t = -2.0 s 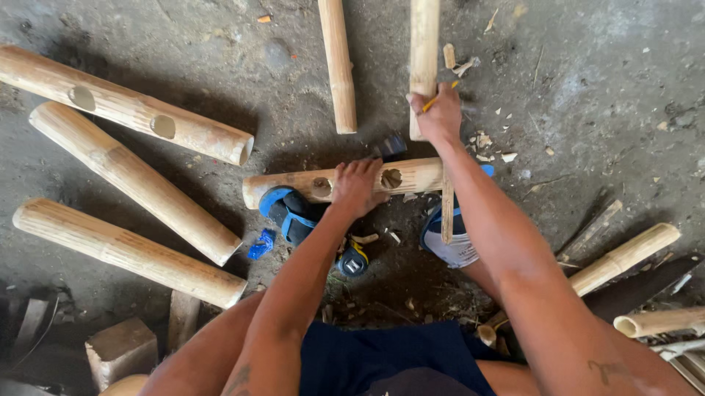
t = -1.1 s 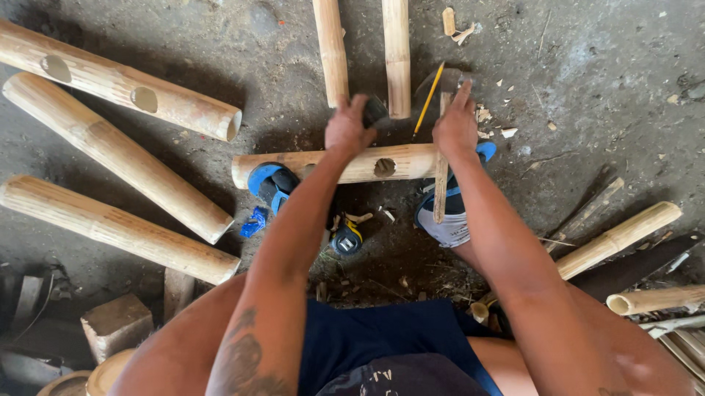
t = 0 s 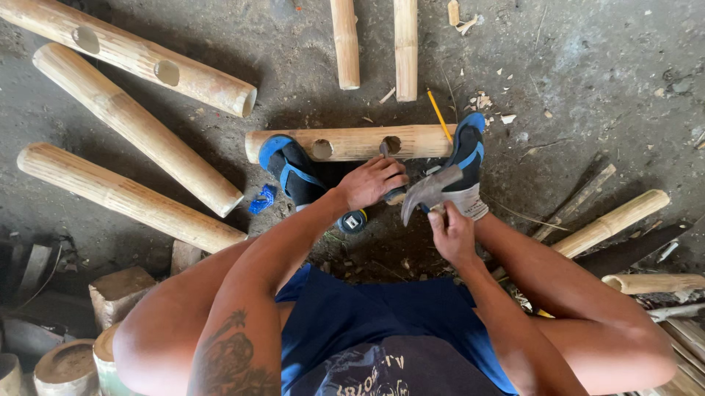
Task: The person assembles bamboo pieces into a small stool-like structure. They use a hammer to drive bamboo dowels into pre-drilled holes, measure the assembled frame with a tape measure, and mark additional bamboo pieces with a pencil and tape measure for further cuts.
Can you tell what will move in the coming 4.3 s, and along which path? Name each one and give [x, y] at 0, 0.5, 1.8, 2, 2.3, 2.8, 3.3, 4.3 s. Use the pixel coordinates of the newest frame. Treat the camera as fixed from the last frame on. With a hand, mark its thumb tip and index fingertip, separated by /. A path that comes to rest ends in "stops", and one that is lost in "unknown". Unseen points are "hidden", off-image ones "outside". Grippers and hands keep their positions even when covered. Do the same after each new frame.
claw hammer with wooden handle: [441, 215] [425, 229] [419, 223] [418, 224] [408, 230] [404, 220] [403, 221] [421, 213]
dark-handled chisel: [391, 181] [394, 175] [390, 176] [390, 175] [390, 175] [397, 161] [385, 175] [396, 172]
left hand: [388, 188]/[405, 178] [384, 196]/[405, 172] [373, 197]/[403, 176] [374, 195]/[403, 171] [375, 193]/[401, 171] [386, 191]/[410, 180] [364, 186]/[396, 172] [385, 193]/[412, 163]
right hand: [431, 212]/[439, 211] [404, 231]/[419, 226] [404, 229]/[416, 224] [401, 226]/[412, 219] [391, 231]/[408, 223] [390, 224]/[405, 218] [388, 225]/[407, 222] [412, 207]/[416, 201]

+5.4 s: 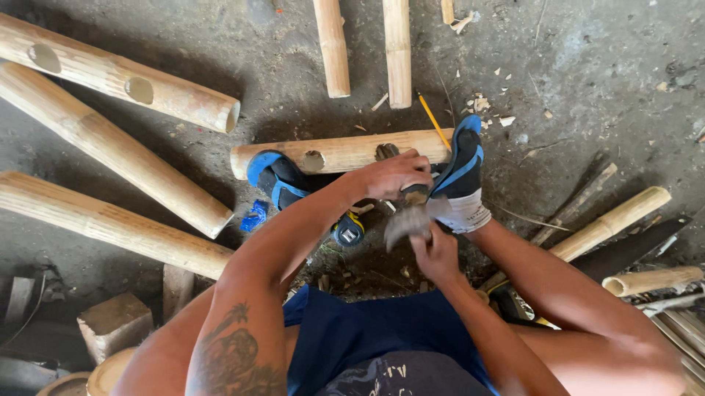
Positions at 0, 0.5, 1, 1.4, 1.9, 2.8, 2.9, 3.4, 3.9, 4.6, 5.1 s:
claw hammer with wooden handle: [424, 233] [422, 221] [440, 203] [435, 223] [411, 233] [446, 193] [465, 193] [516, 157] [509, 136] [513, 141] [513, 141]
dark-handled chisel: [408, 185] [409, 177] [392, 174] [377, 177] [379, 177] [358, 86] [369, 88] [361, 89] stops
thick bamboo tube with two holes: [348, 153] [348, 153] [348, 153] [348, 153] [348, 153] [348, 153] [348, 153] [348, 145] [362, 95] [379, 104] [344, 127]
left hand: [397, 199]/[427, 188] [405, 194]/[429, 179] [398, 182]/[415, 169] [365, 187]/[388, 174] [360, 181]/[390, 170] [378, 91]/[359, 68] [378, 96]/[361, 61] [392, 139]/[392, 103] [382, 112]/[367, 35] [399, 96]/outside [377, 147]/[399, 96]
right hand: [411, 230]/[419, 222] [413, 211]/[420, 209] [436, 194]/[431, 194] [427, 222]/[432, 221] [400, 238]/[412, 230] [435, 177]/[440, 177] [453, 169]/[459, 169] [506, 122]/[510, 123] [493, 113]/[500, 105] [472, 124]/[477, 116] [496, 102]/[496, 98]

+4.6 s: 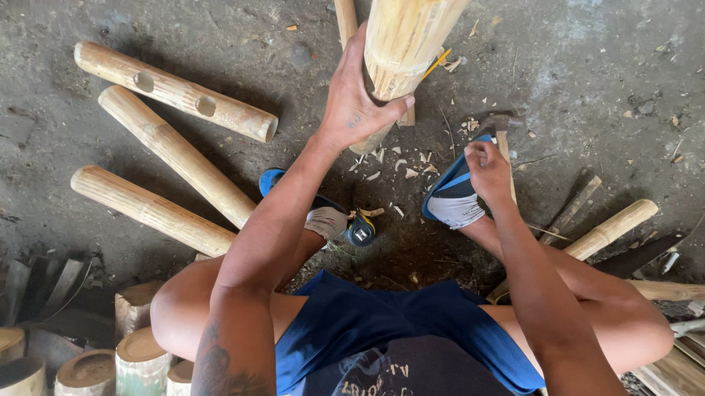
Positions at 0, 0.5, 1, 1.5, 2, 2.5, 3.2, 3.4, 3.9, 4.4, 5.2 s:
claw hammer with wooden handle: [503, 160] [503, 160] [503, 160] [503, 160] [506, 162] [605, 98] [558, 105] [517, 116] [501, 128] [523, 141] [464, 195]
thick bamboo tube with two holes: [391, 77] [364, 146] [366, 167] [367, 158] stops
thin bamboo tube: [407, 112] [407, 112] [400, 50] [429, 65] [417, 85] [425, 120] [459, 117] [458, 118] [443, 131] [421, 123] [421, 123]
left hand: [406, 100]/[374, 17] [390, 168]/[409, 128] [393, 175]/[403, 146] [416, 66]/[414, 61] [434, 98]/[410, 70] [430, 139]/[422, 93] [479, 118]/[468, 80] [476, 121]/[464, 75] [464, 140]/[462, 90] [376, 161]/[403, 147] [390, 163]/[392, 161]
right hand: [469, 151]/[473, 146] [484, 126]/[484, 124] [401, 139]/[419, 126] [477, 177]/[449, 166] [498, 167]/[505, 167] [579, 110]/[585, 103] [552, 133]/[572, 122] [528, 146]/[539, 132] [508, 150]/[525, 134] [502, 141]/[510, 134] [453, 192]/[451, 175]

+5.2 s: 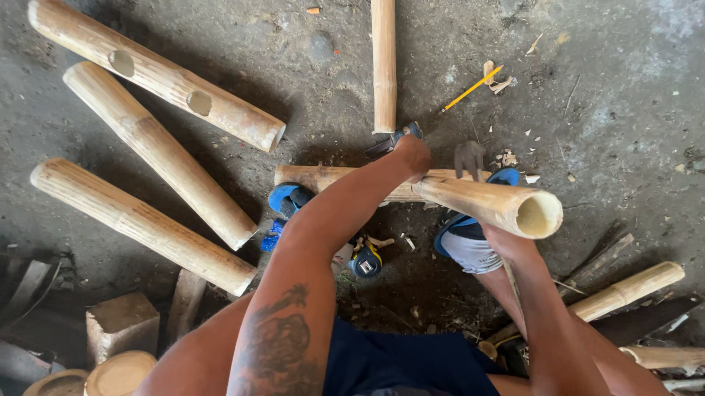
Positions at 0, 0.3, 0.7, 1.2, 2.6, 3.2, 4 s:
claw hammer with wooden handle: [490, 220] [502, 231] [528, 233] [653, 234] [538, 280] [579, 259] [458, 184]
thin bamboo tube: [383, 53] [383, 53] [383, 53] [383, 53] [356, 158] [371, 165] [382, 158]
bamboo sliver: hidden [443, 88] [371, 54] stops
left hand: [412, 173]/[413, 169] [421, 99]/[422, 93] [406, 163]/[421, 156] [347, 28]/[341, 23] [372, 133]/[340, 84] [401, 152]/[368, 112] [418, 153]/[384, 118]
right hand: [478, 215]/[479, 196] [482, 209]/[487, 192] [513, 207]/[516, 198] [611, 225]/[629, 222] [515, 281]/[525, 267] [542, 270]/[572, 246] [465, 201]/[487, 187]

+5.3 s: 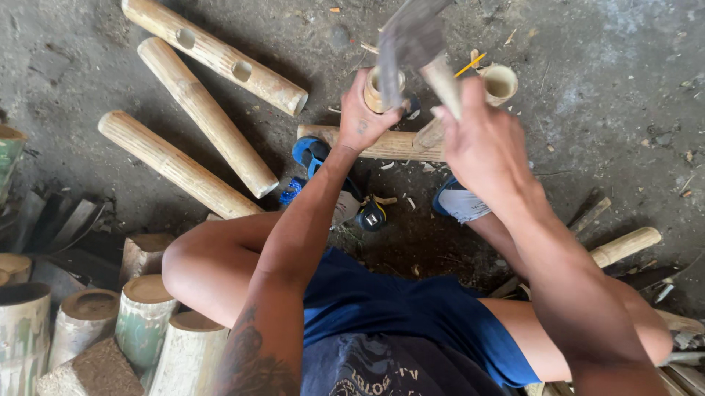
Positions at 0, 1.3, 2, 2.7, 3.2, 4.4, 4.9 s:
claw hammer with wooden handle: [443, 82] [452, 210] [444, 220] stops
thick bamboo tube with two holes: [215, 54] [215, 54] [215, 54] [215, 54] [194, 51] outside [497, 6]
thin bamboo tube: [479, 99] [479, 99] [479, 99] [479, 122] [478, 97] stops
thin bamboo tube: [379, 99] [385, 88] [402, 115] [398, 95] stops
left hand: [405, 105]/[383, 74] [405, 101]/[387, 80] [435, 107]/[421, 89] [428, 85]/[419, 67] [300, 97]/[282, 102] [446, 67]/[443, 32] [382, 30]/outside
right hand: [446, 118]/[464, 104] [433, 197]/[436, 199] [486, 162]/[483, 161] [501, 81]/[499, 82] [317, 125]/[314, 115] [528, 49]/outside [557, 84]/outside

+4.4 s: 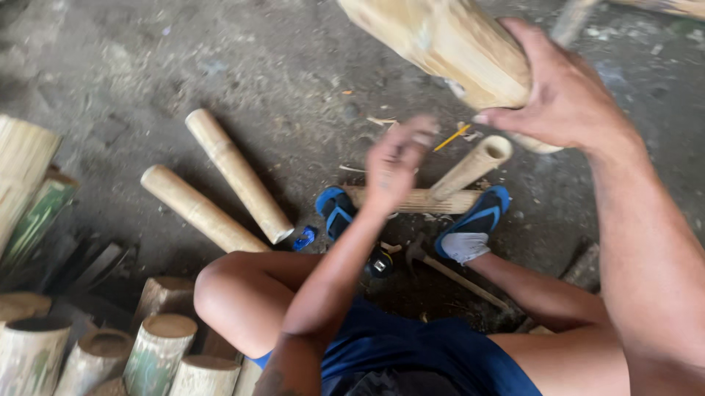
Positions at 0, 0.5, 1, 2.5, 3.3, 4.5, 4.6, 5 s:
claw hammer with wooden handle: [452, 275] [452, 275] [452, 275] [452, 275] [452, 275] [583, 74] [562, 73] [539, 77]
thick bamboo tube with two holes: [457, 49] [462, 100] [455, 105] [442, 88] [459, 88] [456, 89] [458, 87] [453, 93]
thin bamboo tube: [393, 164] [393, 164] [393, 160] [386, 148] [400, 148] stops
left hand: [428, 140]/[424, 116] [382, 115]/[358, 94] [363, 94]/[346, 100] [351, 85]/[350, 81] [454, 30]/[416, 55] [437, 56]/[413, 72] [439, 58]/[414, 71] [422, 53]/[401, 68]
right hand: [481, 127]/[501, 29] [520, 155]/[521, 88] [489, 168]/[508, 92] [478, 125]/[487, 66] [482, 122]/[495, 65] [573, 112]/[579, 100] [580, 88]/[587, 79] [552, 90]/[559, 82]

